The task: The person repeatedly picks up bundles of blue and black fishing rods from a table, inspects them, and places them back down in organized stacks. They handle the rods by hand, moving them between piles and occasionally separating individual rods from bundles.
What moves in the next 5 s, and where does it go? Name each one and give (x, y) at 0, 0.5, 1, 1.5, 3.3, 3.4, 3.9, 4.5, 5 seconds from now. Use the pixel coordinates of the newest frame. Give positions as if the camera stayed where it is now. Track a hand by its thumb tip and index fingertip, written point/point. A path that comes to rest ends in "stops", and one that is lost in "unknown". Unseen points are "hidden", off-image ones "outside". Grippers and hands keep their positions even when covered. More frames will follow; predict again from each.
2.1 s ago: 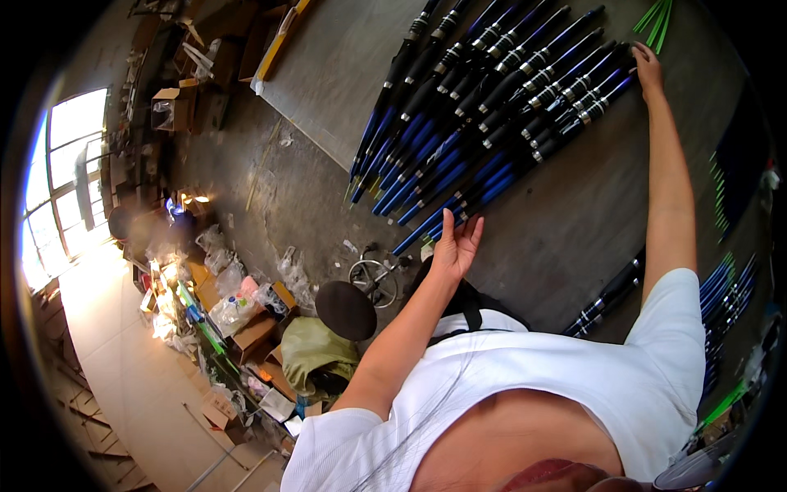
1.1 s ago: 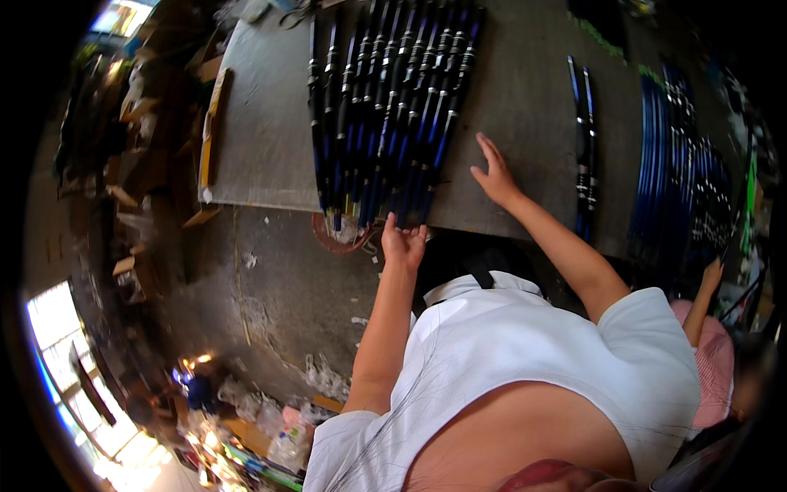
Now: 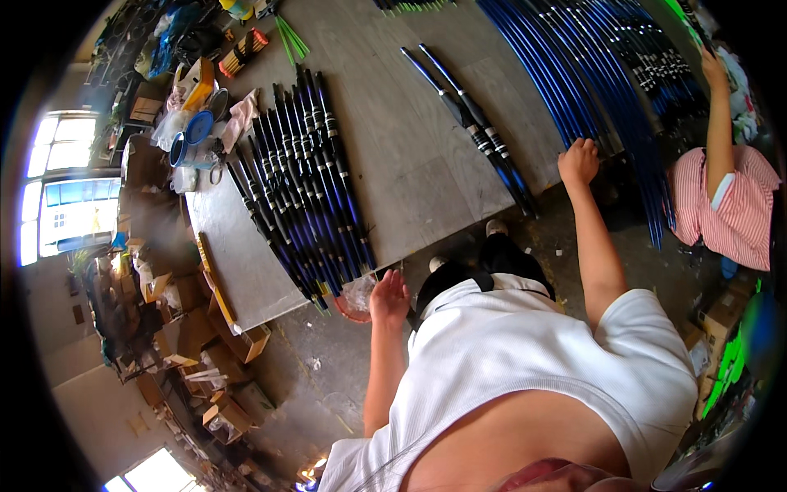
pair of blue rod tip sections: (535, 68) (524, 77) (508, 81) (518, 180) (555, 285) (557, 284) (561, 278) (561, 268) (557, 239)
left hand: (385, 277)/(389, 269) (440, 228)/(445, 225) (495, 158)/(497, 150) (531, 175)/(534, 158) (553, 260)/(556, 261) (551, 255)/(554, 256) (554, 246)/(558, 244) (538, 236)/(541, 239) (483, 231)/(488, 231)
right hand: (569, 152)/(580, 145) (548, 152)/(552, 155) (570, 189)/(562, 193) (596, 289)/(586, 295) (597, 392)/(587, 394) (601, 387)/(590, 389) (605, 380)/(594, 385) (601, 350)/(597, 351) (587, 267)/(577, 264)

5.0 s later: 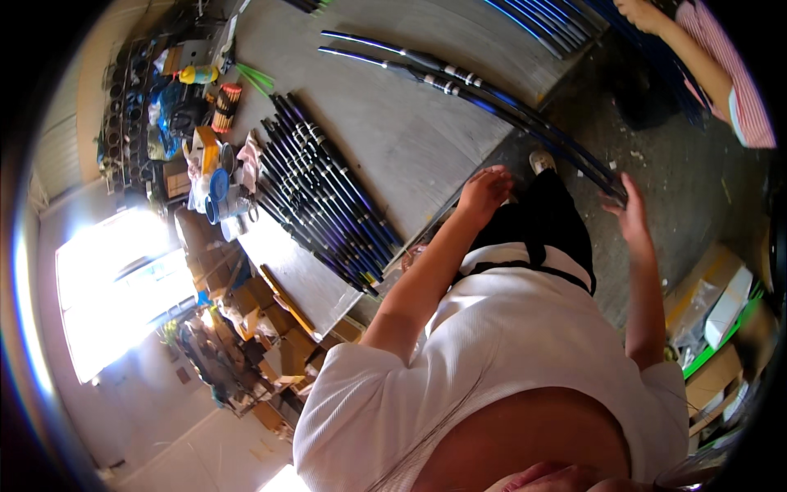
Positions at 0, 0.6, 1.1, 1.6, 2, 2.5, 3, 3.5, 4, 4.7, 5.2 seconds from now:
pair of black and blue rod handle sections: (443, 76) (436, 73) (436, 105) (410, 139) (411, 185) (425, 207) (397, 153) (373, 149) (365, 143) stops
left hand: (495, 172)/(501, 170) (454, 169)/(458, 164) (350, 117)/(386, 86) (219, 222)/(225, 172) (286, 309)/(282, 297) (401, 338)/(404, 326) (443, 272)/(441, 254) (423, 253)/(432, 242) (430, 242)/(444, 239) (256, 448)/(178, 432) (230, 451)/(171, 450)
right hand: (627, 175)/(617, 175) (537, 102)/(535, 116) (592, 112)/(589, 127) (572, 72)/(571, 88) (506, 41)/(511, 53) (379, 62)/(390, 67) (314, 74)/(315, 78) (318, 89)/(319, 83) (363, 122)/(350, 111) (448, 136)/(432, 141) (446, 138)/(435, 142)

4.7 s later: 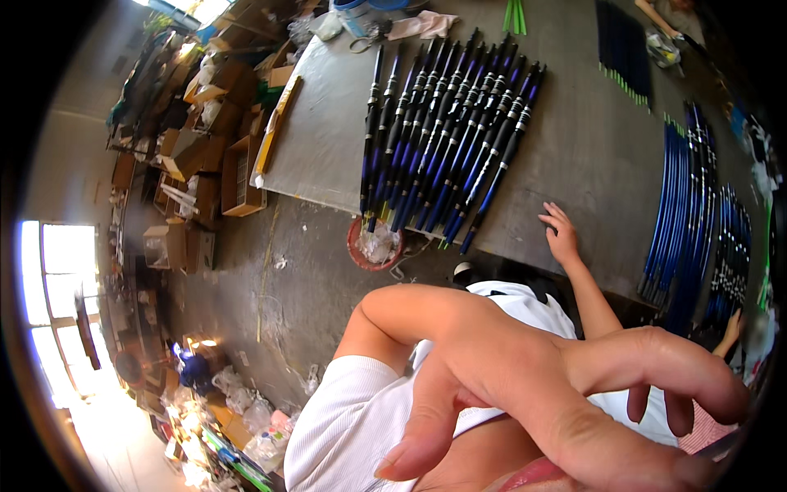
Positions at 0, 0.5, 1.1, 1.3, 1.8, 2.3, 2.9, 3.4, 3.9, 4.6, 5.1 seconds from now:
bundle of blue green-tipped rod sections: (611, 47) (611, 47) (611, 47) (611, 47) (610, 35) (608, 38) (607, 36) (592, 77) (562, 123) (589, 139) (647, 187)
left hand: (410, 439)/(704, 422) (478, 475)/(716, 439) (536, 184)/(534, 170) (540, 175)/(541, 162) (532, 183)/(536, 173) (531, 186)/(536, 174) (534, 181)/(537, 170) (546, 137)/(561, 108) (478, 87)/(499, 71) (506, 182)/(506, 158) (633, 250)/(627, 223)
right hand: (552, 229)/(543, 218) (549, 228)/(543, 220) (603, 122)/(612, 116) (604, 75)/(619, 76) (597, 53)/(620, 49) (612, 53)/(618, 56) (631, 81)/(635, 74) (660, 150)/(657, 129) (656, 181)/(647, 154) (616, 143)/(632, 141) (653, 177)/(655, 182)

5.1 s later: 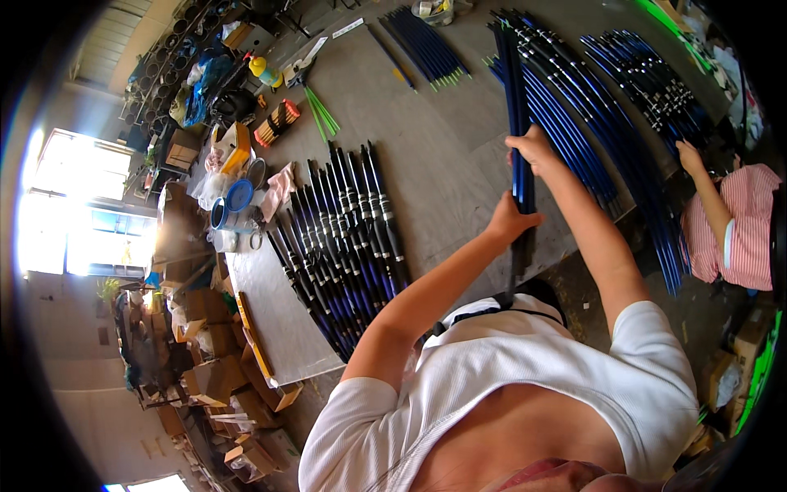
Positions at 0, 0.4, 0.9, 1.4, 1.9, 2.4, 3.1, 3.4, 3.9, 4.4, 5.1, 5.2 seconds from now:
bundle of blue green-tipped rod sections: (519, 141) (565, 143) (561, 132) (561, 132) (543, 103) stops
bundle of blue green-tipped rod sections: (425, 47) (425, 47) (425, 47) (425, 47) (425, 47) (423, 44) (421, 42) (429, 40) (418, 60) (410, 147) (442, 203) (442, 203)
left hand: (541, 220)/(522, 200) (507, 218)/(500, 207) (446, 251)/(444, 250) (434, 226)/(433, 224) (425, 216)/(423, 215) (429, 225)/(427, 221) (429, 224)/(426, 220) (429, 223)/(426, 219) (425, 208)/(416, 194) (349, 155)/(352, 133) (399, 280)/(386, 254) (408, 283)/(395, 260)
right hand: (505, 139)/(513, 138) (558, 145)/(567, 125) (555, 131)/(561, 112) (544, 115)/(554, 93) (439, 76)/(448, 52) (426, 70)/(444, 44) (437, 60)/(445, 48) (446, 62)/(452, 48) (474, 80)/(468, 62) (503, 131)/(477, 113) (487, 136)/(467, 136) (480, 131)/(460, 129)

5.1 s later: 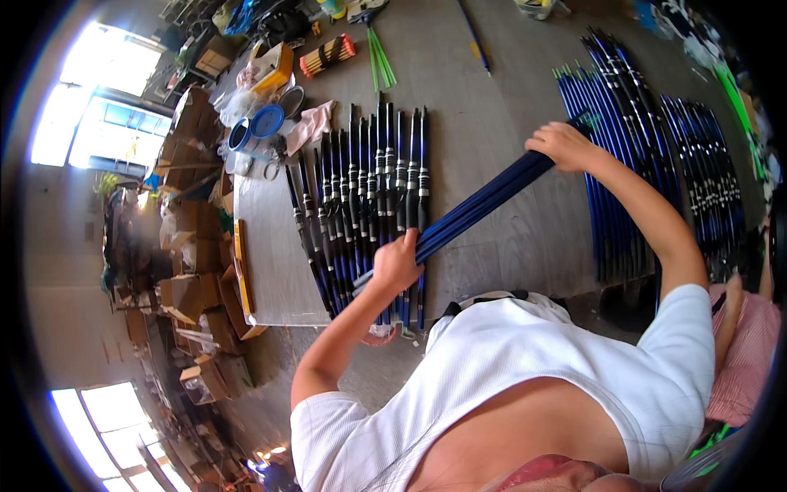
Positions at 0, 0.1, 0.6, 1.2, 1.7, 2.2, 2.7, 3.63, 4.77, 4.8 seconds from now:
bundle of blue green-tipped rod sections: (486, 200) (486, 201) (514, 179) (595, 168) (591, 164) (576, 157) (546, 170) stops
single blue rod section: (475, 34) (475, 34) (475, 34) (475, 34) (475, 34) (475, 34) (475, 34) (479, 32) (457, 163) (460, 166)
left hand: (418, 262)/(414, 233) (426, 269)/(421, 242) (483, 246)/(471, 222) (607, 220)/(592, 207) (608, 223)/(601, 208) (575, 193)/(569, 175) (490, 197)/(492, 184) (489, 199)/(487, 185) (272, 178)/(265, 174) (272, 189)/(265, 186)
right hand: (555, 154)/(536, 146) (549, 145)/(530, 136) (510, 173)/(532, 160) (582, 179)/(603, 147) (599, 182)/(614, 154) (598, 169)/(609, 157) (524, 109)/(529, 99) (534, 98)/(531, 95) (651, 170)/(647, 163) (654, 165)/(648, 158)

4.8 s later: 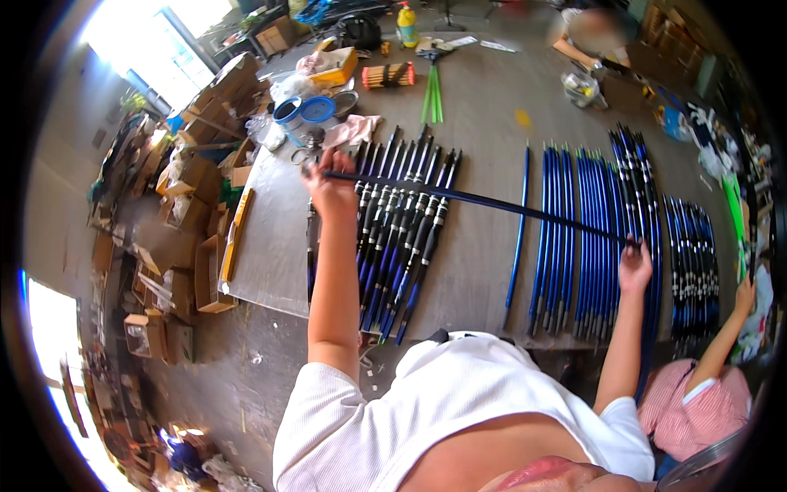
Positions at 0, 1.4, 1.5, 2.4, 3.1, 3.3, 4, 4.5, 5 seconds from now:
single blue rod section: (486, 202) (567, 237) hidden hidden hidden hidden hidden hidden hidden
round black rolling stool: hidden hidden hidden (326, 397) (265, 487) (251, 485) (197, 426) hidden hidden
left hand: (316, 162)/(307, 158) (459, 305)/(466, 307) (435, 309)/(441, 310) (417, 433)/(418, 431) (395, 455)/(396, 453) (382, 459)/(384, 456) (341, 417)/(342, 414) (307, 405)/(308, 404) (253, 358)/(255, 357)
right hand: (644, 246)/(640, 240) (567, 248)/(566, 237) (538, 265)/(527, 255) (495, 338)/(482, 337) outside outside (235, 386)/(222, 385) (324, 307)/(326, 294) (320, 310)/(328, 302)

